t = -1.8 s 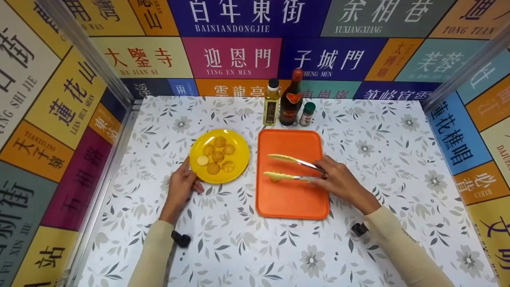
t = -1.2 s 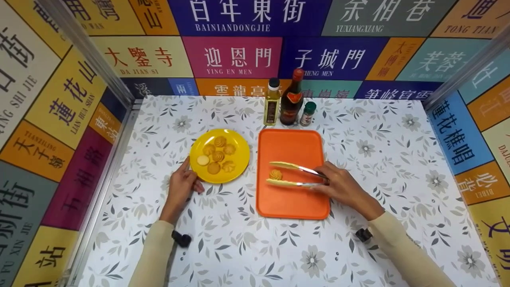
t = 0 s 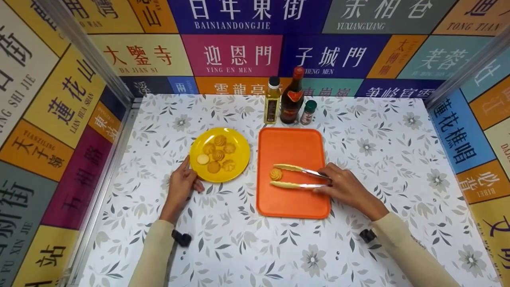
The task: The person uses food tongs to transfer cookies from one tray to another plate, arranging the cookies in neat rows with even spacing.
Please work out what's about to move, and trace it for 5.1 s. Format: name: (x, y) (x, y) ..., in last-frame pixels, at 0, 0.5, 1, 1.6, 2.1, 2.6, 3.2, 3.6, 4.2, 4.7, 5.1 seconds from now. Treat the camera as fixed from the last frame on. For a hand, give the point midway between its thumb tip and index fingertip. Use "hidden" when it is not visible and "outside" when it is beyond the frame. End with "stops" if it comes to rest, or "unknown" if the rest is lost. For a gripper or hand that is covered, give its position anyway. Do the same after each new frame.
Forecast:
metal tongs with yellow tips: (304, 178) (303, 178) (303, 178) (302, 178) (302, 176) (300, 173) (294, 167) (289, 163) (282, 158) (275, 155) (269, 153)
round golden cookie: (276, 174) (276, 174) (276, 175) (276, 175) (275, 173) (272, 169) (267, 164) (262, 161) (254, 157) (248, 154) (242, 153)
right hand: (320, 179) (319, 178) (318, 179) (319, 179) (319, 177) (317, 173) (312, 166) (305, 163) (298, 158) (290, 154) (283, 152)

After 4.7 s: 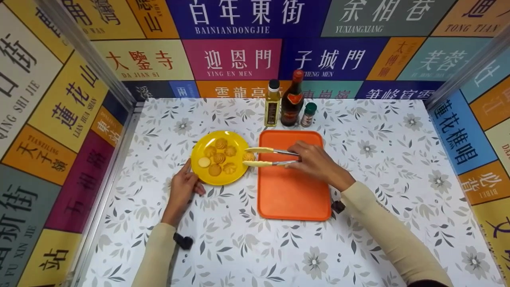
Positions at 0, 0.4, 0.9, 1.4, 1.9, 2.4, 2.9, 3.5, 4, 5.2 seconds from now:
metal tongs with yellow tips: (276, 157) (270, 156) (267, 156) (266, 155) (266, 155) (268, 154) (278, 154) (292, 154) (307, 152) (334, 152)
right hand: (290, 156) (283, 154) (280, 154) (278, 153) (278, 152) (282, 152) (293, 153) (309, 155) (323, 154) (349, 157)

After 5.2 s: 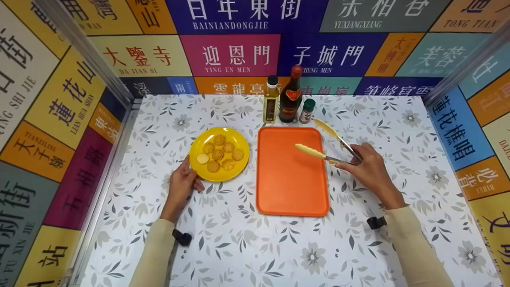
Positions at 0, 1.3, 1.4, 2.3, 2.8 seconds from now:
metal tongs with yellow tips: (332, 148) (358, 159) stops
right hand: (347, 153) (369, 165) stops

